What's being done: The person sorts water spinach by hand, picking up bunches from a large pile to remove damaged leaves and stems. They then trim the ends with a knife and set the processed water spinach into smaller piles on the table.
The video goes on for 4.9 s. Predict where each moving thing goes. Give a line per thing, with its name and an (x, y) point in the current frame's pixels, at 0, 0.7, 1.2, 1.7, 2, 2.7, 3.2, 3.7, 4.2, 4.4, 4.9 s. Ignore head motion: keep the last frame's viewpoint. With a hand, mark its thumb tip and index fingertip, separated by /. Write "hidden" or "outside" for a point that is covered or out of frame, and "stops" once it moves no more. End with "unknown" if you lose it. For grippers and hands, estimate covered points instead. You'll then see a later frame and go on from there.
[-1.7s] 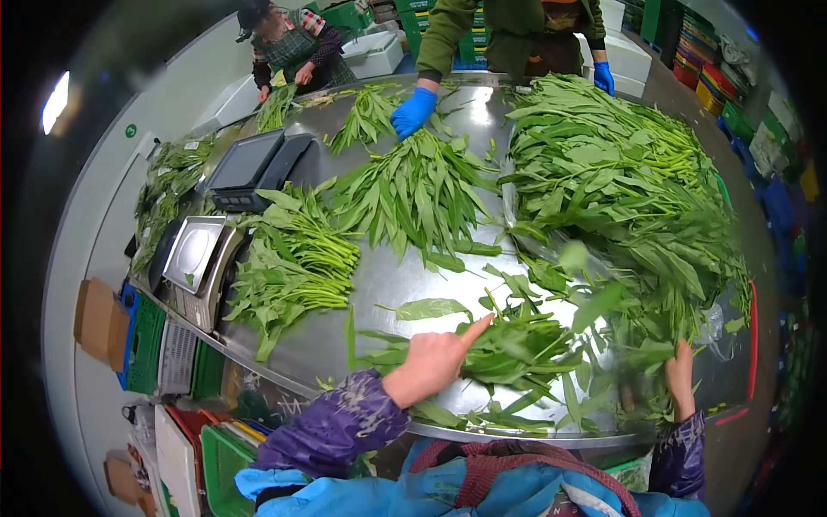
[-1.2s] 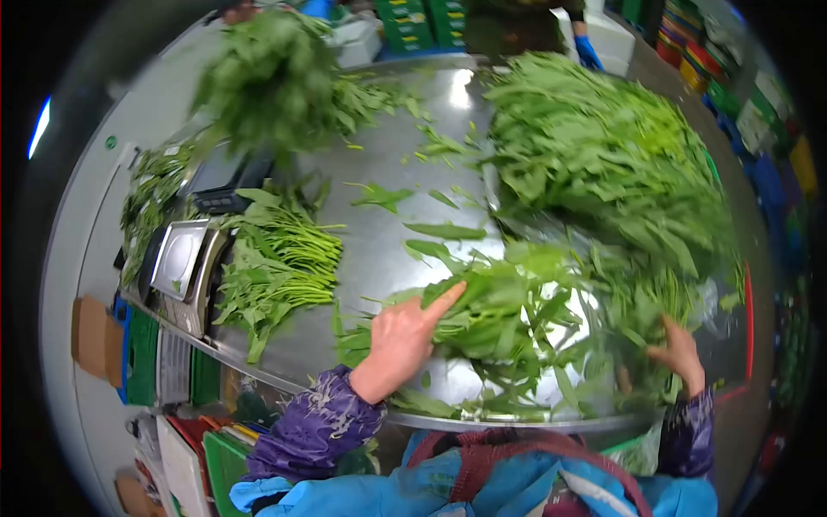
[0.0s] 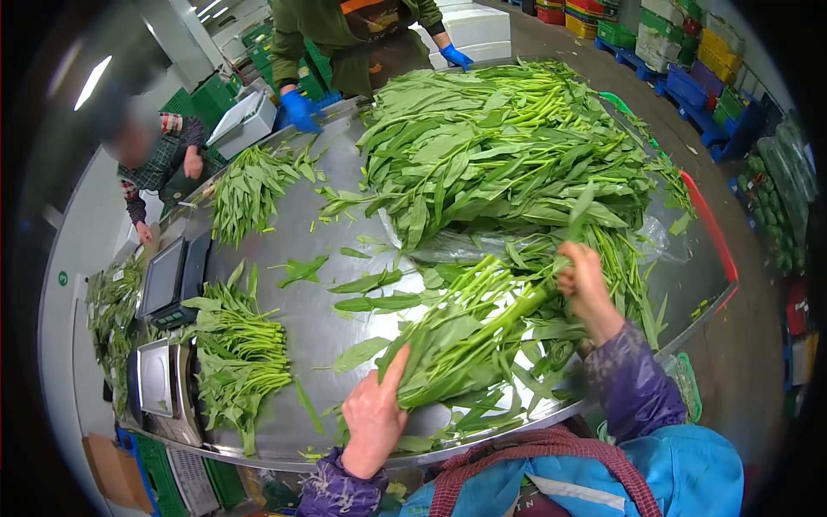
bunch of water spinach: (459, 336) (428, 339) (434, 348) (443, 351) (446, 353) (458, 369) (411, 346) (405, 350) (422, 360) (415, 361) (441, 388)
left hand: (389, 400)/(405, 346) (375, 394)/(375, 346) (380, 400)/(382, 354) (388, 399)/(388, 356) (391, 399)/(397, 355) (388, 403)/(403, 359) (372, 393)/(355, 353) (361, 402)/(346, 361) (367, 407)/(359, 367) (371, 406)/(355, 370) (390, 412)/(381, 375)
right hand: (558, 248)/(556, 256) (529, 269)/(534, 253) (529, 276)/(530, 261) (520, 279)/(517, 280) (485, 331)/(485, 309) (517, 321)/(501, 307) (517, 371)/(509, 354) (580, 267)/(567, 270) (500, 318)/(494, 310) (544, 272)/(536, 277) (482, 348)/(475, 334)

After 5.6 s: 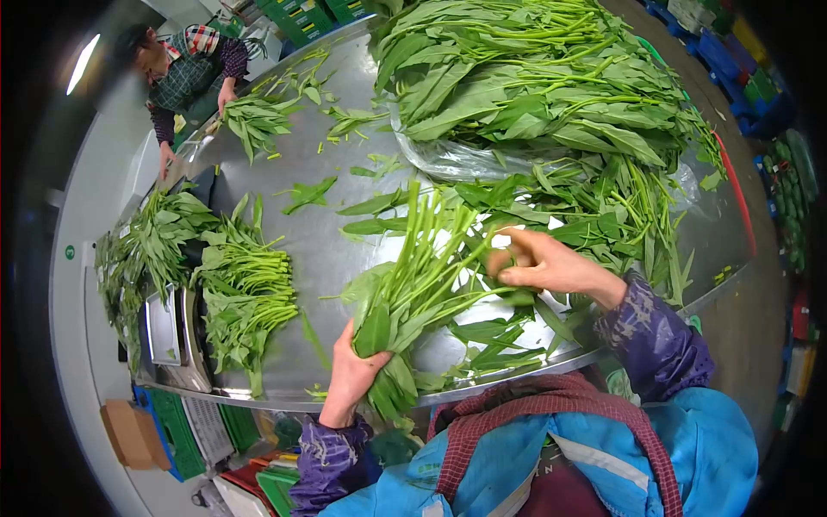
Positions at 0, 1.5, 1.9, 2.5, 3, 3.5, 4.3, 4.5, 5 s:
bunch of water spinach: (407, 295) (429, 321) (435, 328) (432, 321) (435, 324) (432, 322) (436, 341) (468, 373) (422, 317)
left hand: (389, 350)/(375, 318) (397, 391)/(423, 376) (401, 390)/(436, 381) (394, 382)/(428, 372) (403, 390)/(427, 375) (397, 387)/(419, 370) (400, 395)/(412, 372) (402, 416)/(429, 383) (369, 276)/(356, 229)
right hand: (509, 269)/(500, 230) (518, 233)/(522, 217) (468, 309)/(460, 297) (511, 298)/(501, 278) (509, 290)/(515, 281) (503, 309)/(499, 292) (494, 285)/(483, 245) (485, 341)/(458, 305) (517, 376)/(494, 348)

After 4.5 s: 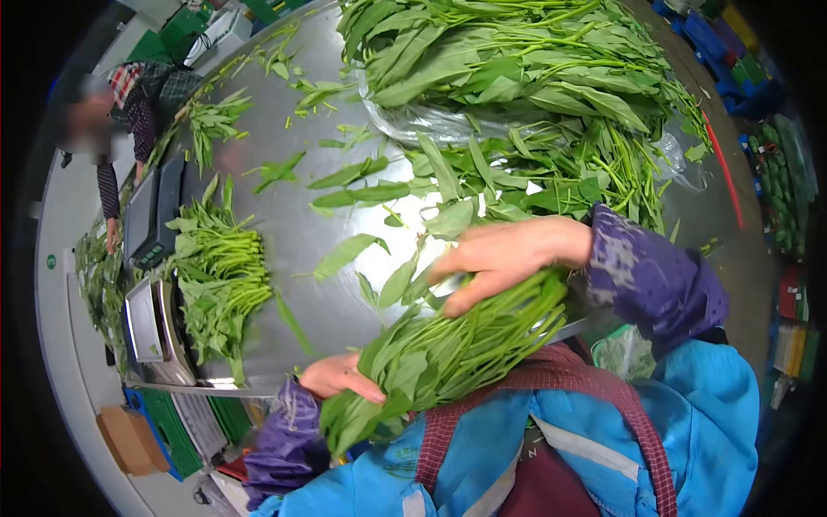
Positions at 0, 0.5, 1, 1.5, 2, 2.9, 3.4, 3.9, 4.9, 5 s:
bunch of water spinach: (446, 349) (396, 290) (385, 227) (409, 250) (399, 256) (388, 260) (387, 256) (405, 233) (391, 255) (376, 253)
left hand: (380, 397)/(407, 360) (336, 249)/(321, 200) (420, 303)/(427, 285) (436, 309)/(450, 298) (433, 310)/(446, 298) (418, 321)/(432, 303) (425, 317)/(426, 305) (362, 330)/(353, 321) (447, 322)/(457, 300) (439, 329)/(445, 305)
right hand: (462, 314)/(432, 276) (499, 350)/(474, 320) (454, 291)/(446, 286) (469, 294)/(461, 296) (454, 298)/(451, 287) (443, 327)/(436, 292) (442, 325)/(438, 286) (455, 296)/(455, 255) (454, 317)/(461, 333) (456, 317)/(460, 331)

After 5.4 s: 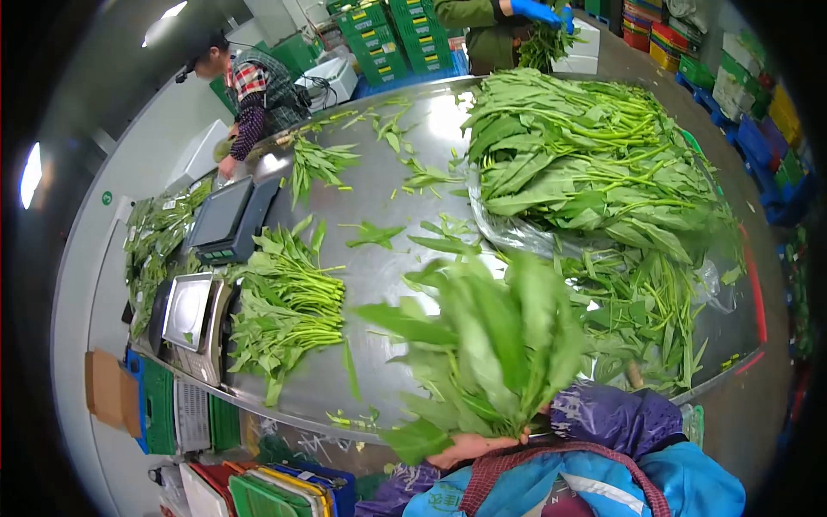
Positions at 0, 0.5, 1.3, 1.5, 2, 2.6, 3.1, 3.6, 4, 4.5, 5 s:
bunch of water spinach: (485, 355) (336, 355) (316, 364) (321, 367) (402, 328) (418, 345) (395, 324) (329, 308) (278, 301) (289, 289) (299, 291)
left hand: (509, 444)/(518, 434) (360, 374)/(358, 371) (273, 384)/(264, 371) (286, 378)/(280, 365) (335, 335)/(329, 322) (350, 342)/(343, 328) (349, 315)/(334, 295) (277, 288)/(276, 272) (296, 304)/(302, 302) (300, 309)/(306, 298) (307, 233)/(312, 224)
right hand: (508, 400)/(493, 392) (528, 369)/(528, 374) (528, 366)/(530, 374) (529, 366)/(530, 373) (526, 368)/(531, 374) stops

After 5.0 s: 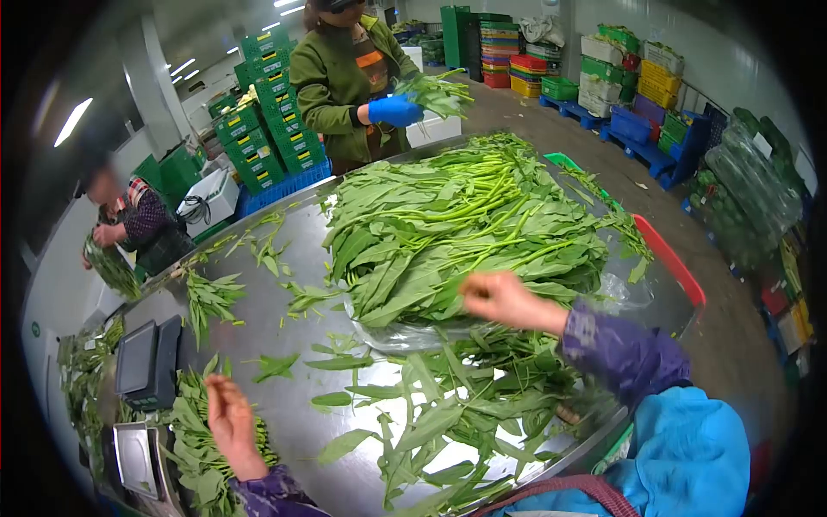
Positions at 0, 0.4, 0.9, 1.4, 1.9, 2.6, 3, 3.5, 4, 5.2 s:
bunch of water spinach: (433, 222) (433, 222) (417, 224) (436, 239) (413, 236) (420, 312) (427, 319) (443, 321) (428, 334) (381, 426)
left hand: (207, 393)/(209, 383) (324, 394)/(325, 386) (365, 415)/(367, 406) (371, 416)/(372, 408) (428, 353)/(439, 344) (442, 323)/(450, 318) (454, 331)/(460, 323) (456, 350)/(477, 330) (460, 372)/(473, 350) (441, 499)/(420, 472)
right hand: (468, 305)/(465, 295) (463, 242)/(463, 199) (474, 224)/(468, 202) (510, 252)/(495, 226) (487, 251)/(482, 241) (508, 240)/(506, 234) (516, 286)/(526, 261) (513, 363)/(510, 345) (485, 212)/(476, 206) (459, 455)/(444, 465)

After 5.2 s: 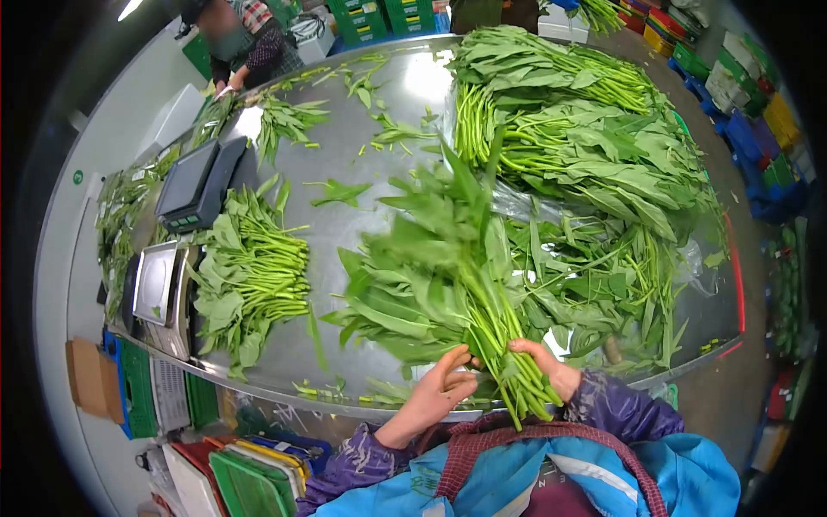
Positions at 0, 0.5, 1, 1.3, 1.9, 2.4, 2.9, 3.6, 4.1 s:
bunch of water spinach: (446, 278) (448, 285) (479, 298) (381, 253) (476, 323) (506, 331) (490, 321) (467, 309) (495, 286)
wooden-handled knife: (612, 349) (612, 349) (612, 349) (611, 344) (608, 331) (571, 309) hidden hidden (684, 306)
pile of loose leaf scraps: (594, 284) (594, 284) (594, 284) (594, 284) (594, 284) (594, 284) (609, 284) (718, 266) (726, 285)
left hand: (474, 385)/(463, 346) (483, 342)/(522, 314) (495, 297)/(508, 271) (380, 212)/(367, 166) (513, 308)/(513, 286) (537, 336)/(539, 313) (494, 279)/(485, 231) (460, 234)/(450, 199) (532, 207)/(522, 187)
right hand: (508, 343)/(484, 349) (516, 350)/(507, 343) (567, 344)/(542, 334) (606, 349)/(609, 335) (600, 338)/(608, 321) (573, 323)/(570, 312) (500, 379)/(493, 358) (703, 298)/(710, 291) (522, 342)/(553, 241)

